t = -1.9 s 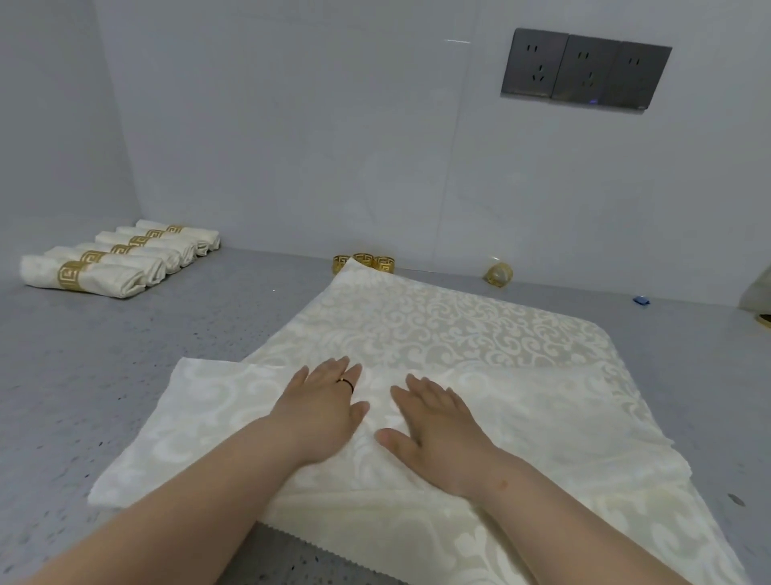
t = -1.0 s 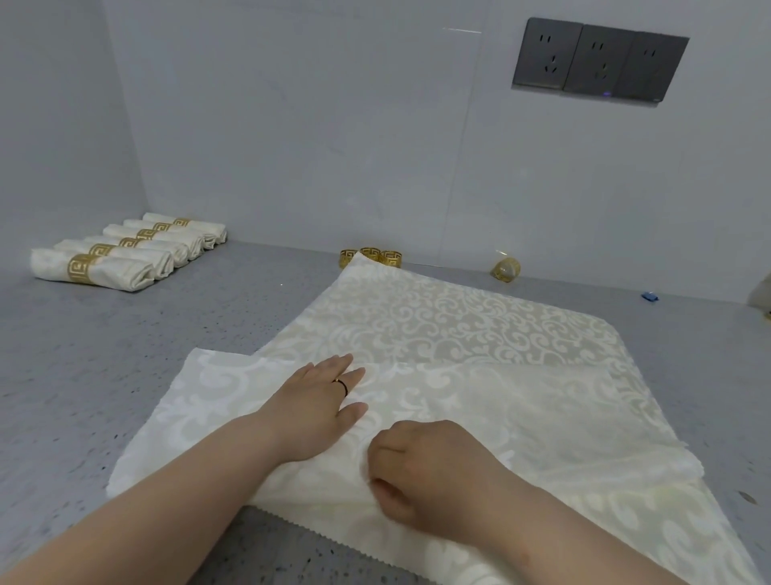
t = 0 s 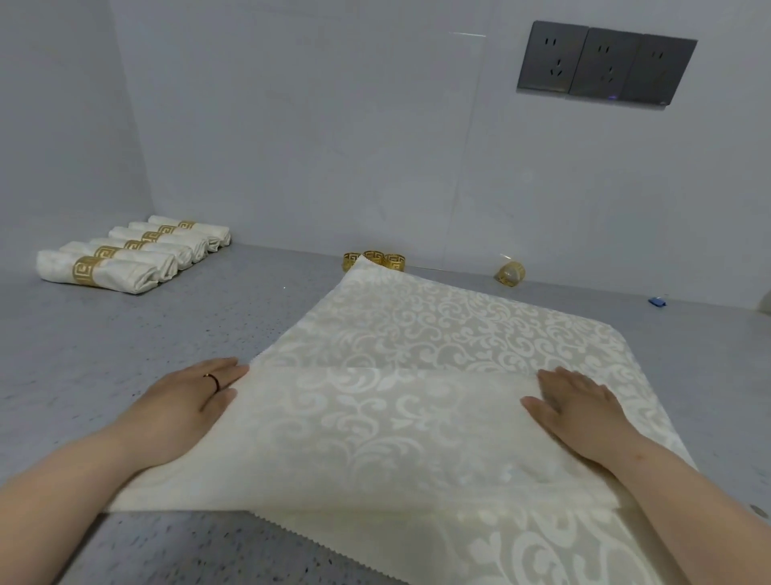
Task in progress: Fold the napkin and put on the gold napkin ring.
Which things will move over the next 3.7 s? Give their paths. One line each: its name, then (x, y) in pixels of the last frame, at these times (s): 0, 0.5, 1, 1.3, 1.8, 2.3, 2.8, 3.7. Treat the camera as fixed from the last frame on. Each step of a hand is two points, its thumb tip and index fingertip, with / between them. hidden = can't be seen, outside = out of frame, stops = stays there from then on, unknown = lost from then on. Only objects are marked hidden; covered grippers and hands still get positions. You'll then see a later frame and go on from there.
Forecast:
cream patterned napkin: (379, 437) (384, 439) (275, 450) (263, 436) (378, 406) (427, 421) (451, 435) (433, 444)
left hand: (237, 381)/(252, 351) (232, 395)/(213, 381) unknown
right hand: (521, 390)/(531, 354) (395, 429)/(384, 377) (287, 452)/(269, 398) (277, 448)/(266, 401) (405, 292)/(358, 330) (484, 369)/(505, 375) (528, 402)/(535, 397) (472, 438)/(479, 388)

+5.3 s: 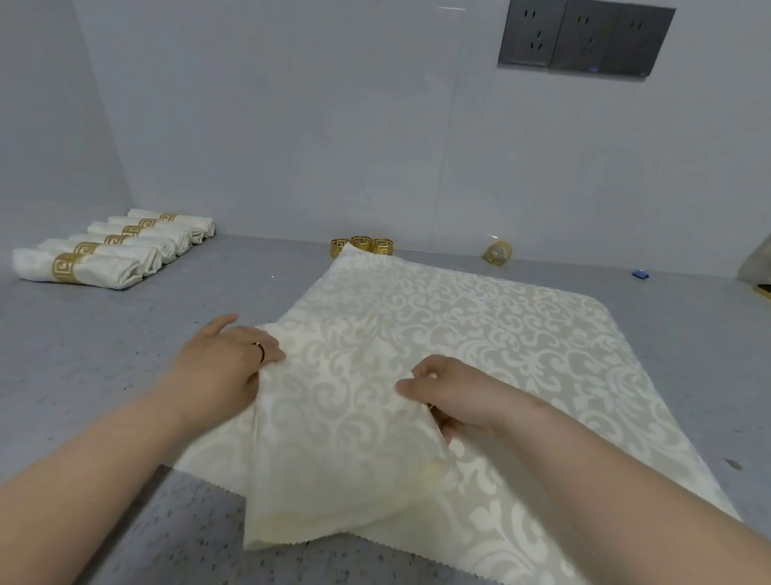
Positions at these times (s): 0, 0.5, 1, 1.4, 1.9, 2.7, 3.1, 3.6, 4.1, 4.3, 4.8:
cream patterned napkin: (343, 428) (350, 415) (334, 408) (332, 394) (337, 392) (329, 401) (329, 397) (323, 399) (320, 404) (326, 413) (328, 401)
right hand: (391, 381)/(398, 392) (409, 433)/(378, 373) (404, 445)/(414, 450) (396, 392)/(395, 393) (388, 385)/(393, 391) (390, 470)/(368, 414) (398, 391)/(391, 403) (387, 386)/(386, 379) (367, 418)/(352, 369) (381, 411)/(370, 406) (386, 380)/(391, 369)

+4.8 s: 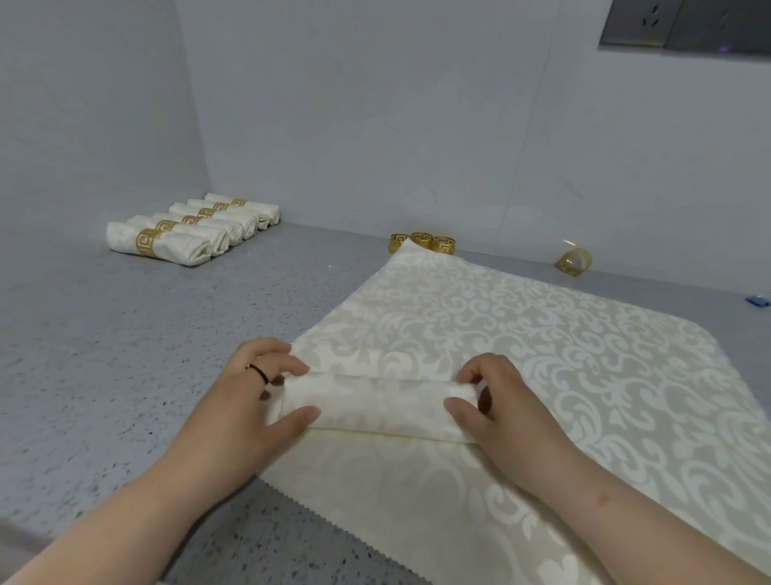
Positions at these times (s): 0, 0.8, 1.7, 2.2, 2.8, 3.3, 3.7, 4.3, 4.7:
cream patterned napkin: (379, 402) (387, 420) (393, 421) (390, 415) (389, 403) (299, 319) (271, 304) (264, 298) (259, 299)
gold napkin ring: (399, 242) (399, 242) (399, 242) (399, 242) (399, 242) (399, 242) (399, 242) (392, 228) (348, 230)
left hand: (320, 406)/(315, 373) (335, 394)/(327, 405) (358, 422)/(357, 419) (371, 411)/(359, 432) (462, 398)/(468, 363) (349, 291)/(352, 271) (309, 271)/(309, 254) (302, 272)/(305, 276) (297, 267)/(297, 254)
right hand: (444, 388)/(451, 376) (444, 391)/(446, 395) (436, 411)/(430, 407) (431, 402)/(416, 393) (444, 392)/(456, 384) (471, 371)/(461, 375) (417, 256)/(417, 252) (395, 228)/(393, 230) (348, 234)/(344, 239)

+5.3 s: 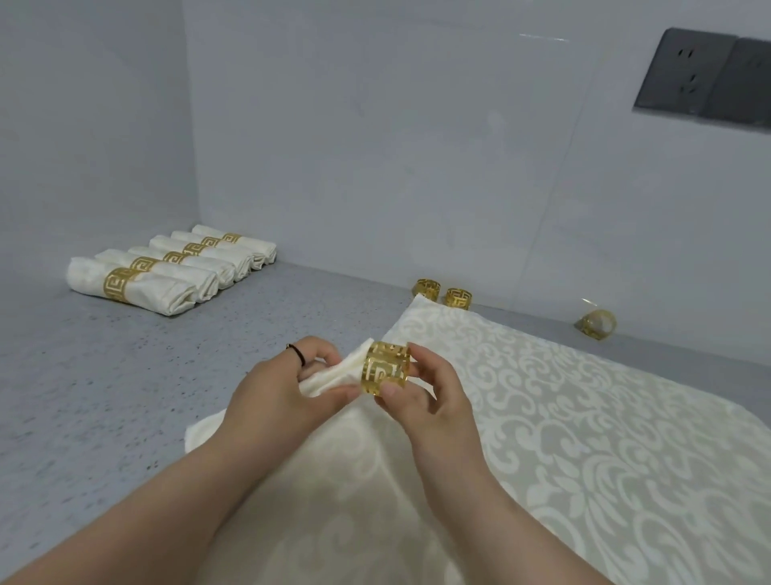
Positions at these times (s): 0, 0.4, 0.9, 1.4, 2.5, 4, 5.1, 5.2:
cream patterned napkin: (301, 392) (323, 400) (318, 411) (329, 405) (339, 422) (85, 328) (92, 299) (94, 303)
gold napkin ring: (385, 368) (383, 381) (371, 387) (353, 405) (346, 424) (86, 327) (78, 294) (75, 299)
left hand: (360, 389)/(344, 377) (382, 421)/(382, 364) (397, 431)/(396, 339) (373, 409)/(365, 371) (324, 452)/(335, 404) (80, 326)/(106, 296) (78, 296)/(83, 270) (86, 289)/(97, 276)
right hand: (374, 382)/(395, 343) (380, 400)/(383, 353) (370, 389)/(360, 375) (399, 378)/(390, 394) (363, 430)/(351, 394) (110, 345)/(135, 310) (120, 306)/(143, 280) (131, 314)/(146, 286)

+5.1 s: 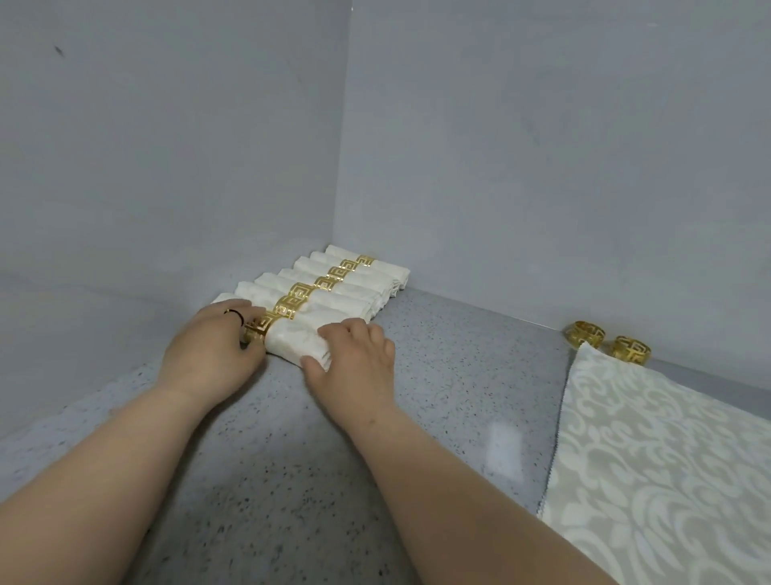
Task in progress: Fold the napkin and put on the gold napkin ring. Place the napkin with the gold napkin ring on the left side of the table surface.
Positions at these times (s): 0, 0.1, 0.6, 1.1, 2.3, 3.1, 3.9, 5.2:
cream patterned napkin: (675, 489) (675, 489) (675, 489) (696, 553) (649, 548) (633, 504) (621, 516) (616, 511)
left hand: (258, 330)/(259, 300) (272, 325)/(277, 309) outside unknown
right hand: (303, 347)/(317, 315) (321, 360)/(328, 326) outside unknown

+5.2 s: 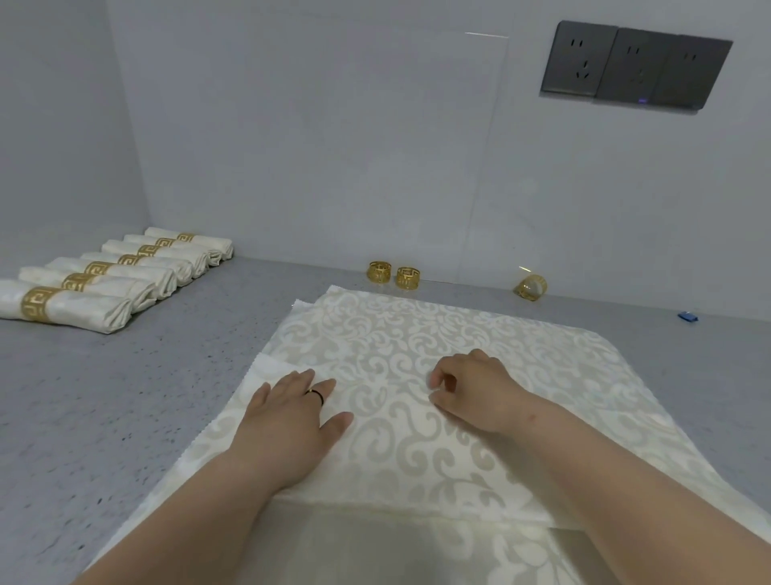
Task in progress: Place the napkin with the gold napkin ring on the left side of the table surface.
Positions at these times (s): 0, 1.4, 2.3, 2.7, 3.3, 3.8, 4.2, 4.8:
cream patterned napkin: (440, 404) (411, 393) (445, 435) (458, 454) (468, 448) (455, 447) (445, 446) (445, 447)
left hand: (348, 398)/(333, 360) (381, 445)/(389, 375) (285, 472)/(312, 456) (294, 498)/(324, 493) (403, 399)/(401, 360) (400, 400)/(399, 365) (337, 402)/(313, 363) (310, 404)/(285, 368)
right hand: (427, 385)/(425, 385) (441, 304)/(435, 306) (502, 497)/(495, 498) (536, 524)/(528, 544) (533, 545)/(514, 519) (419, 409)/(422, 381) (521, 424)/(527, 390) (433, 443)/(431, 393)

